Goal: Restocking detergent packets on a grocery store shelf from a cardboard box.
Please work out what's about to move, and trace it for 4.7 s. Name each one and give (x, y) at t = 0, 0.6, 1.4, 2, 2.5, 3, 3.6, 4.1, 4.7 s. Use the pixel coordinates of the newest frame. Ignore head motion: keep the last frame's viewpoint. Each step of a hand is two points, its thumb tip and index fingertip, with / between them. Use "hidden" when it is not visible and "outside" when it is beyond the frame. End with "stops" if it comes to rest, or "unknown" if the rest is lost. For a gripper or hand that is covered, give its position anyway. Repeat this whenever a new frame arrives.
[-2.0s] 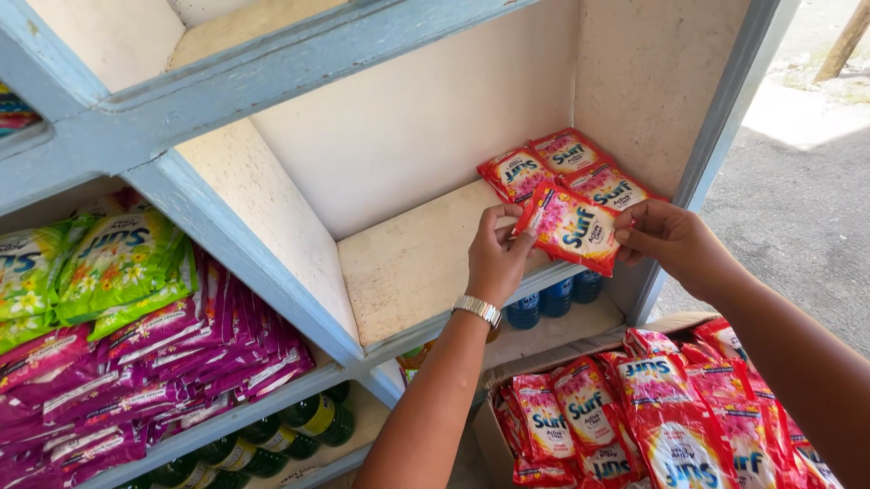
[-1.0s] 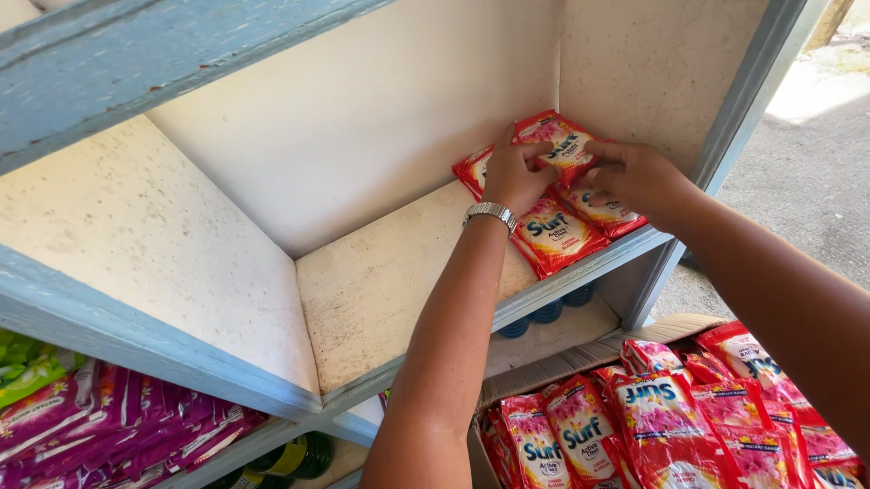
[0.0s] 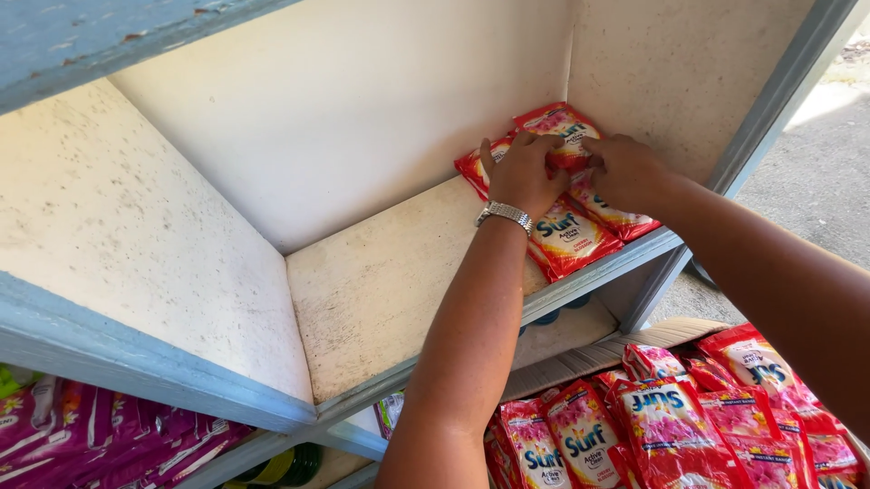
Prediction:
small red Surf detergent packet: (560, 133) (550, 134) (561, 161) stops
red Surf detergent packet: (586, 437) (586, 437) (586, 437) (586, 437) (577, 444) (576, 449) (568, 446) (586, 384) (605, 387)
left hand: (564, 177)/(561, 145) (568, 171)/(557, 157) (615, 342)/(614, 317) (553, 436)/(550, 390) (566, 449)/(555, 388) (564, 464)/(560, 386) (565, 462)/(559, 396) (549, 387)/(551, 370) (557, 405)/(556, 368)
right hand: (595, 177)/(586, 142) (590, 176)/(559, 154) (643, 365)/(612, 344) (626, 439)/(585, 410) (599, 438)/(595, 402) (598, 451)/(581, 420) (586, 488)/(577, 412) (621, 378)/(616, 357) (666, 383)/(646, 355)

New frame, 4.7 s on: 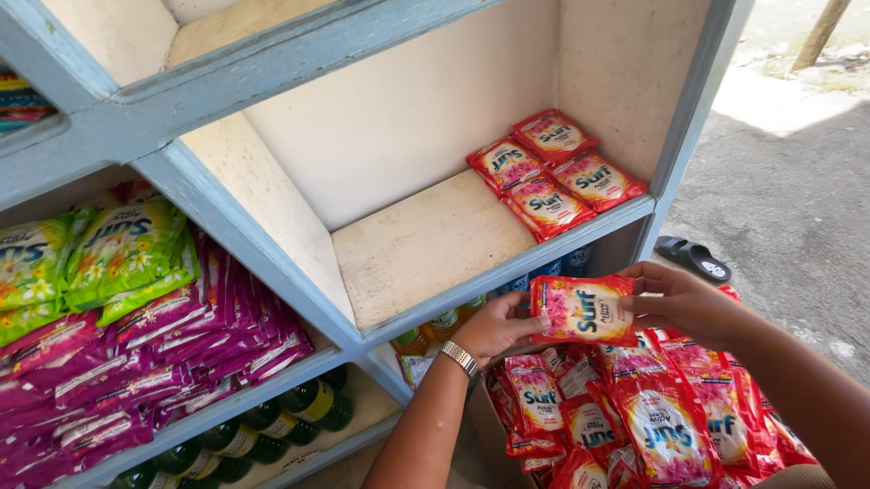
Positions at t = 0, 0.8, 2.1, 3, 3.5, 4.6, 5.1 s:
red Surf detergent packet: (582, 310) (562, 193) (588, 172) (585, 177) (570, 177) stops
strip of large red Surf packets: (658, 421) (658, 421) (658, 421) (658, 421) (658, 421) (619, 417) (623, 420)
left hand: (545, 321)/(546, 301) (516, 181)/(501, 176) (582, 161)/(574, 137) (590, 167)/(575, 132) (571, 348)/(564, 317) (608, 445)/(574, 446) (610, 448)/(574, 446)
right hand: (625, 300)/(613, 286) (610, 199)/(605, 190) (614, 194)/(607, 172) (611, 214)/(610, 168) (588, 233)/(579, 208) (593, 345)/(600, 331) (599, 352)/(598, 336)

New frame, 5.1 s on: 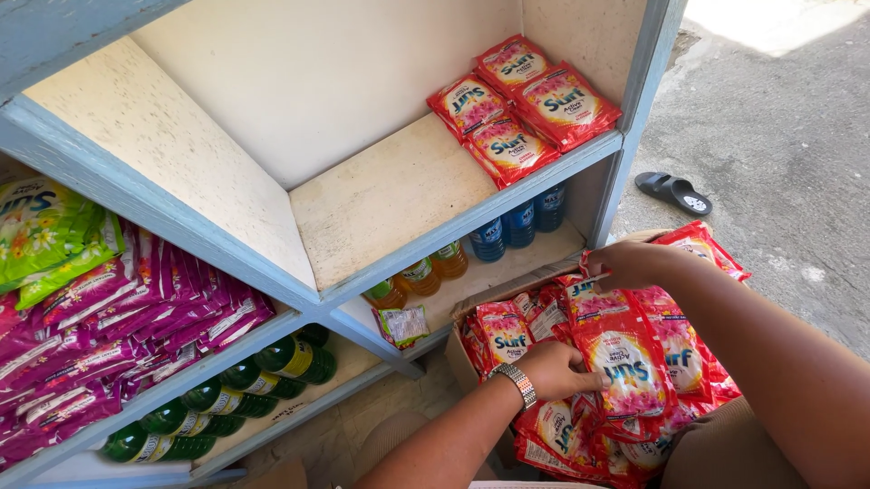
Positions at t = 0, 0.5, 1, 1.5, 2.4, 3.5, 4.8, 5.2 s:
strip of large red Surf packets: (621, 360) (623, 362) (622, 362) (619, 359) (538, 316) (494, 305) (557, 281) (638, 341)
left hand: (609, 387)/(572, 387) (609, 392)/(573, 390) (605, 383)/(571, 382) (597, 349)/(567, 316) (486, 259)/(487, 264) (437, 266)/(455, 257) (555, 290)/(535, 272) (631, 409)/(682, 405)
right hand: (597, 294)/(596, 278) (594, 302)/(596, 281) (595, 301)/(585, 278) (585, 298)/(571, 280) (545, 325)/(545, 308) (558, 354)/(547, 343) (591, 285)/(571, 278) (619, 294)/(629, 279)

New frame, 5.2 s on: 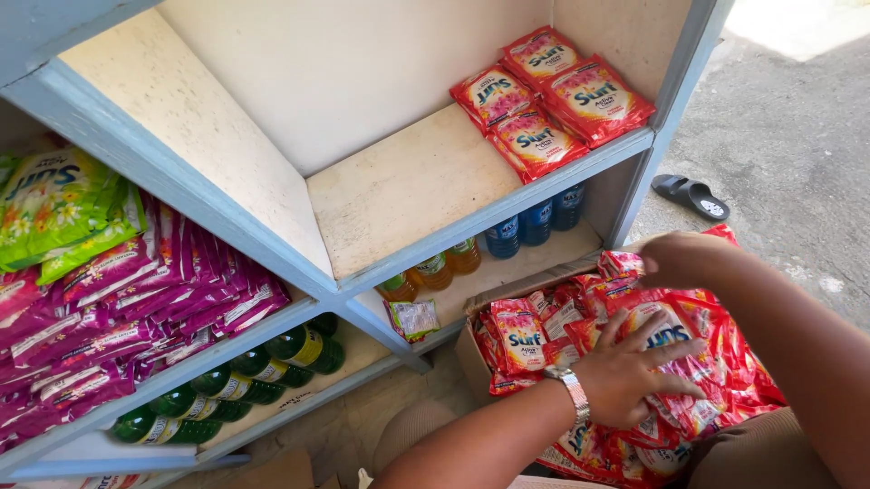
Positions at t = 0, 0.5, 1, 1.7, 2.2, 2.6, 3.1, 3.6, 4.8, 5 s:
strip of large red Surf packets: (652, 333) (666, 319) stops
small red Surf detergent packet: (519, 336) (530, 319) (525, 310) (532, 309) (533, 305) (523, 303) (533, 303) (535, 295) (518, 229) (496, 201)
left hand: (642, 400)/(695, 398) (523, 345)/(499, 322) (508, 334)/(491, 318) (526, 318)/(511, 300) (542, 323)/(529, 322) (533, 320)/(491, 303) (538, 328)/(515, 307) (532, 320)/(519, 298) (481, 227)/(480, 196) (456, 192)/(450, 166)
right hand: (633, 287)/(643, 273) (557, 342)/(554, 329) (542, 354)/(535, 344) (548, 368)/(526, 343) (540, 336)/(542, 289) (542, 341)/(538, 296) (538, 326)/(544, 292) (534, 316)/(535, 291) (554, 240)/(545, 245) (534, 216)/(529, 198)

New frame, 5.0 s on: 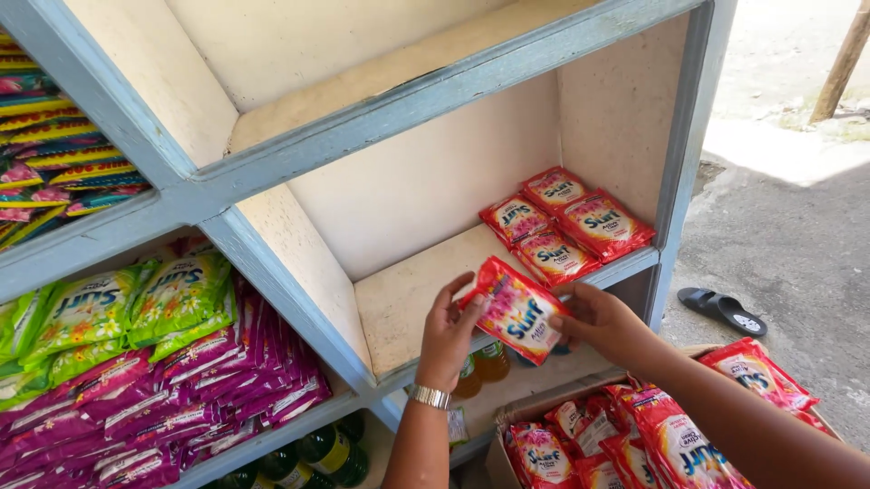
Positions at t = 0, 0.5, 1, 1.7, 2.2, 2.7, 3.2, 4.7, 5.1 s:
small red Surf detergent packet: (518, 310) (491, 249) (472, 235) (480, 226) (475, 227) (480, 238) stops
small red Surf detergent packet: (541, 459) (541, 459) (541, 459) (541, 459) (541, 459) (541, 459) (541, 459) (541, 428) (537, 417)
left hand: (484, 300)/(478, 278) (468, 241)/(450, 228) (459, 232)/(440, 221) (484, 223)/(476, 210) (482, 228)/(475, 213) (460, 219)/(452, 199) (529, 390)/(528, 382) (517, 400)/(526, 459) (513, 401)/(537, 431)
right hand: (552, 322)/(548, 306) (525, 267)/(514, 251) (500, 270)/(487, 241) (497, 264)/(496, 244) (494, 261)/(489, 246) (502, 263)/(492, 251) (538, 380)/(509, 334) (559, 439)/(542, 404) (567, 436)/(538, 409)

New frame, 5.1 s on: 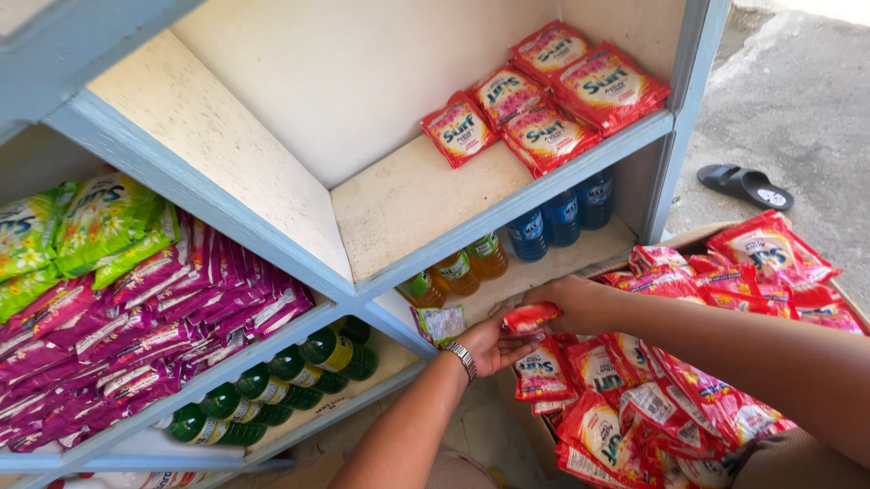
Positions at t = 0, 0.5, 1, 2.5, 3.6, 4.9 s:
small red Surf detergent packet: (530, 318) (519, 293) (513, 303) (495, 171) stops
left hand: (505, 303)/(530, 331) (486, 282)/(492, 279) (476, 281)/(479, 281) (469, 147)/(458, 152) (513, 153)/(500, 126) (553, 413)/(551, 375)
right hand: (552, 332)/(524, 309) (553, 317)/(537, 289) (547, 304)/(530, 292) (533, 182)/(528, 155) (529, 224)/(519, 177) (525, 281)/(522, 263)

